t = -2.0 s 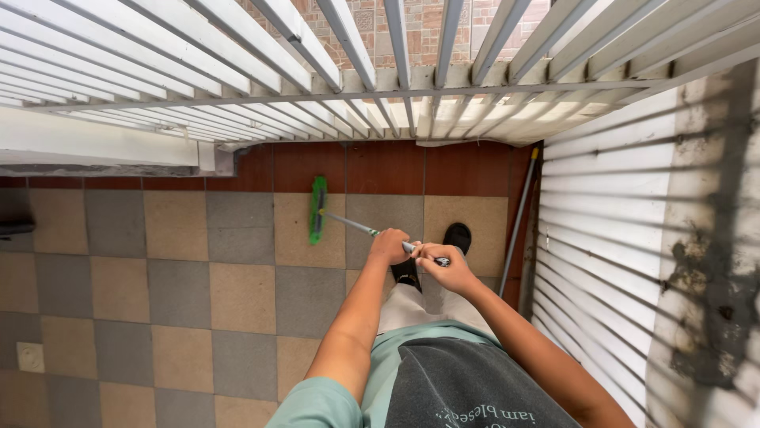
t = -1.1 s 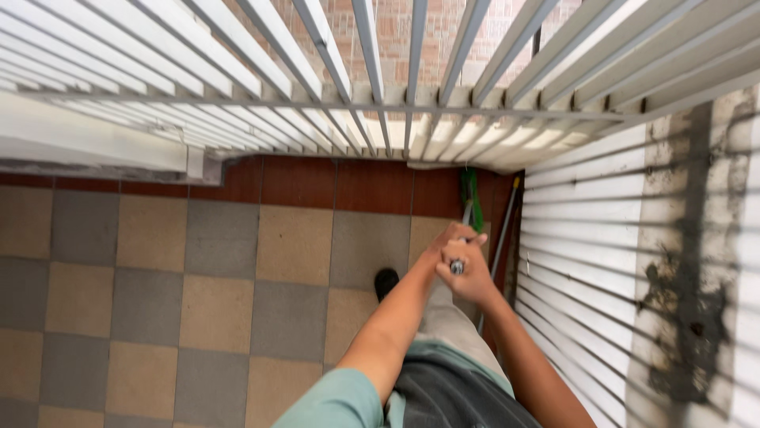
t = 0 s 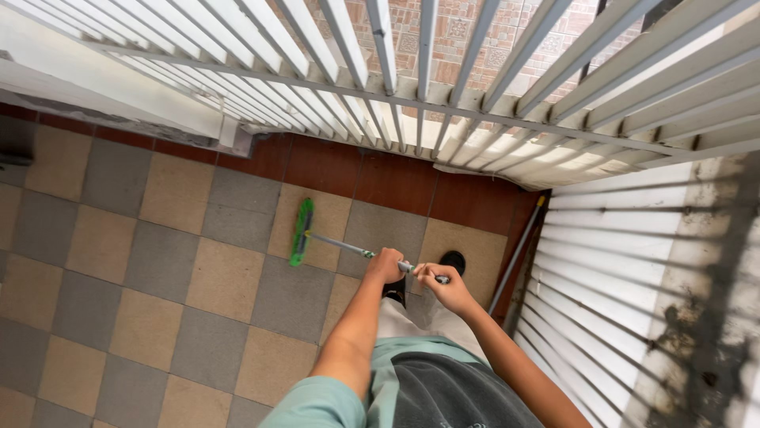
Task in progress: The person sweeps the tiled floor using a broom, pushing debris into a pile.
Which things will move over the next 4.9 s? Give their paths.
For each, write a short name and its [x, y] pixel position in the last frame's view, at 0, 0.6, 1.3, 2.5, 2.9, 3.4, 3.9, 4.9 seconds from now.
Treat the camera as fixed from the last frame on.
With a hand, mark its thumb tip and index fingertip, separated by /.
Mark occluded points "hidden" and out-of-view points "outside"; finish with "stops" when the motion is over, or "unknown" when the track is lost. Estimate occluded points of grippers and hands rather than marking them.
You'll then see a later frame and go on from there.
green broom with gray handle: [342, 245] [507, 231] [408, 204] [404, 196] [372, 216] [541, 219] [433, 235] [507, 248]
left hand: [408, 265]/[399, 269] [543, 263]/[538, 259] [470, 214]/[461, 229] [468, 205]/[458, 216] [442, 220]/[433, 232] [563, 258]/[554, 252] [480, 270]/[468, 278] [568, 282]/[553, 276]
right hand: [421, 277]/[432, 288] [530, 269]/[547, 288] [474, 252]/[487, 251] [478, 233]/[491, 233] [465, 235]/[473, 248] [556, 256]/[577, 274] [488, 302]/[509, 303] [608, 282]/[616, 310]

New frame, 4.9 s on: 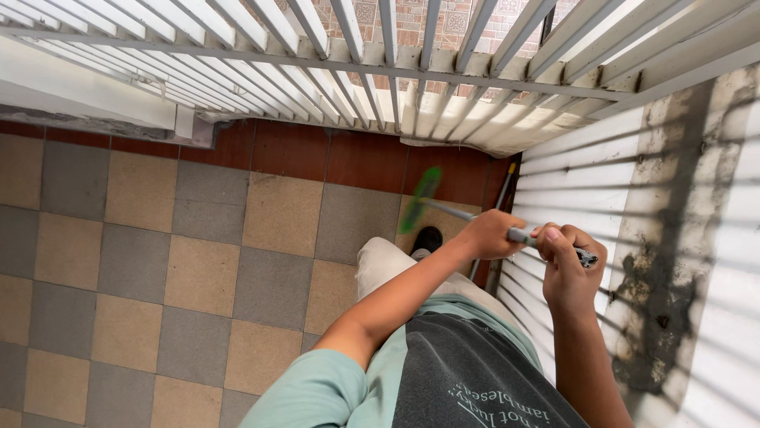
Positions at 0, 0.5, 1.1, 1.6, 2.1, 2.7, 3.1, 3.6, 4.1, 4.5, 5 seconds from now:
green broom with gray handle: [457, 213] [447, 188] [346, 206] [460, 188] [344, 158] [203, 163] [165, 221] [165, 221] [222, 151] [178, 148] [124, 204]
left hand: [525, 243]/[510, 238] [475, 218]/[463, 223] [418, 226]/[412, 230] [512, 212]/[504, 210] [398, 175]/[386, 185] [273, 167]/[265, 182] [240, 211]/[236, 222] [243, 185]/[243, 202] [285, 156]/[280, 170] [244, 153]/[243, 165] [197, 188]/[193, 199]
right hand: [548, 235]/[557, 262] [439, 237]/[459, 243] [431, 236]/[448, 248] [491, 209]/[502, 228] [345, 187]/[363, 191] [196, 187]/[207, 181] [177, 232]/[188, 221] [204, 189]/[205, 200] [196, 185]/[206, 191] [150, 181]/[159, 182] [109, 218]/[115, 209]

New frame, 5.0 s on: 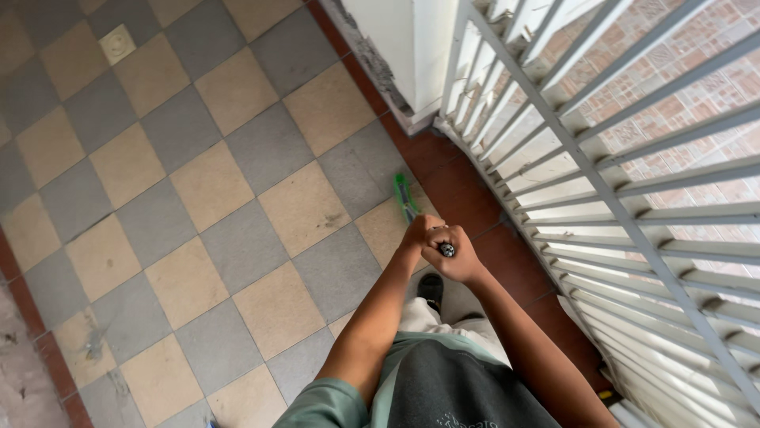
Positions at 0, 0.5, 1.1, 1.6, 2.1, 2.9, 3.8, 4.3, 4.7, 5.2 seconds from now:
green broom with gray handle: [410, 210] [384, 229] [480, 163] [438, 174] [372, 219] [451, 143] [406, 189] [433, 141] [364, 160] [343, 166]
left hand: [446, 231]/[434, 233] [439, 242]/[433, 242] [508, 186]/[495, 194] [471, 186]/[460, 207] [441, 218]/[429, 236] [483, 151]/[472, 170] [477, 180]/[470, 188] [458, 152]/[441, 173] [415, 168]/[409, 183] [410, 161]/[404, 180]
right hand: [429, 250]/[445, 254] [446, 242]/[456, 247] [467, 215]/[467, 214] [456, 219]/[469, 216] [457, 226]/[468, 229] [449, 179]/[458, 180] [486, 160]/[489, 176] [427, 187]/[437, 183] [388, 195]/[399, 190] [398, 160]/[396, 168]

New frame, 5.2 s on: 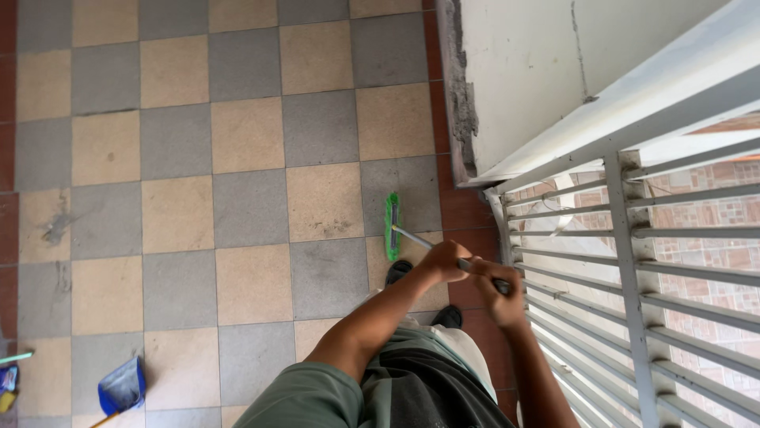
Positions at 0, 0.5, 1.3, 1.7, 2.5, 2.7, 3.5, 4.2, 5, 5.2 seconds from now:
green broom with gray handle: [416, 239] [472, 218] [356, 215] [404, 196] [346, 204] [334, 212] [384, 185] [320, 259] outside outside
left hand: [477, 262]/[461, 274] [503, 259]/[494, 266] [406, 254]/[406, 257] [481, 242]/[465, 237] [402, 227]/[395, 235] [393, 234]/[390, 241] [424, 211]/[416, 220] [383, 270]/[381, 275] outside outside
right hand: [480, 277]/[475, 284] [466, 270]/[474, 277] [411, 257]/[418, 264] [499, 226]/[497, 237] [393, 236]/[405, 239] [392, 240]/[402, 246] [384, 232]/[396, 231] [395, 278]/[398, 282] outside outside

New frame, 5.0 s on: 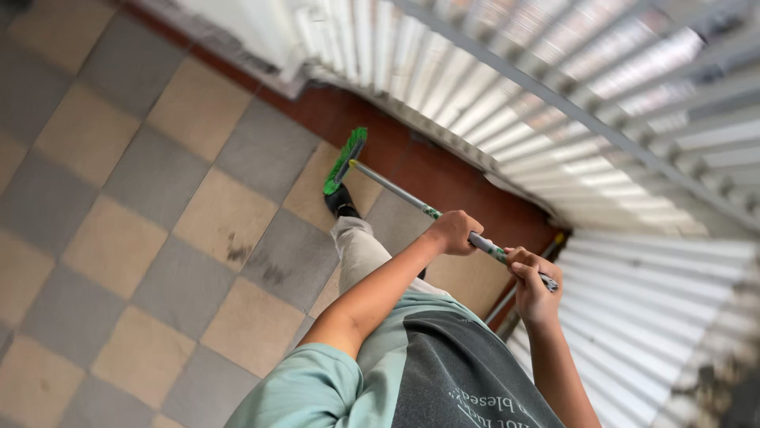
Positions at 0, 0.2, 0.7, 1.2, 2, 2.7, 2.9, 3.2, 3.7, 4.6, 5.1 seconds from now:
green broom with gray handle: [404, 195] [478, 223] [552, 264] [449, 200] [395, 176] [615, 242] [582, 216] [481, 208] [366, 232] [304, 212] [231, 241]
left hand: [485, 242]/[463, 241] [534, 296]/[527, 290] [535, 302]/[520, 290] [448, 242]/[428, 242] [419, 238]/[412, 232] [619, 289]/[589, 276] [585, 249]/[556, 250] [507, 234]/[489, 242] [424, 228]/[414, 239] [354, 219]/[345, 234] [310, 226]/[303, 242]
right hand: [515, 267]/[528, 282] [577, 320]/[583, 341] [521, 292]/[537, 303] [441, 260]/[459, 263] [447, 250]/[456, 264] [614, 269]/[625, 283] [580, 253]/[597, 262] [531, 265]/[549, 263] [452, 236]/[463, 245] [319, 266]/[330, 257] [296, 245]/[310, 237]

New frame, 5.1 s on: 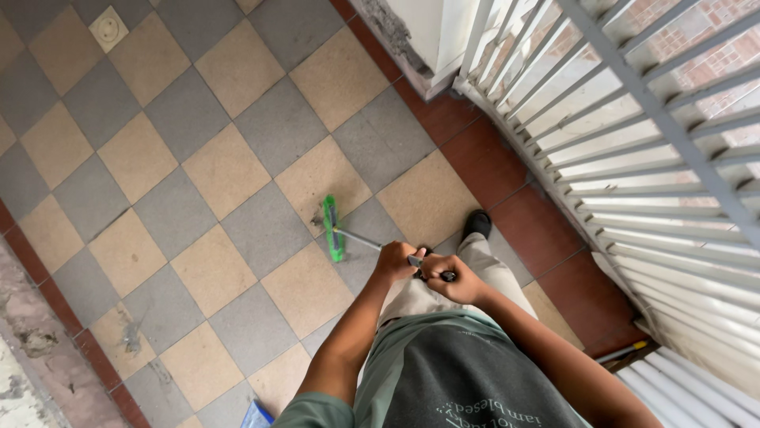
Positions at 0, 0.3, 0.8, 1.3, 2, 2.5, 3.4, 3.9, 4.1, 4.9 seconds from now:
green broom with gray handle: [362, 240] [430, 195] [480, 116] [403, 188] [376, 231] [380, 263] [299, 315] [308, 328] [311, 324] [307, 341]
left hand: [428, 250]/[412, 259] [502, 200]/[485, 212] [506, 149]/[482, 164] [450, 180]/[447, 201] [434, 206]/[429, 211] [421, 221]/[428, 244] [363, 288]/[365, 300] [365, 280]/[371, 293] [367, 283]/[369, 297] [353, 297]/[354, 293]
right hand: [430, 281]/[448, 280] [524, 199]/[539, 208] [488, 172]/[496, 162] [460, 200]/[473, 187] [442, 215]/[459, 205] [408, 265]/[424, 263] [359, 347]/[366, 342] [348, 328]/[359, 329] [352, 338]/[361, 333] [329, 346]/[339, 345]

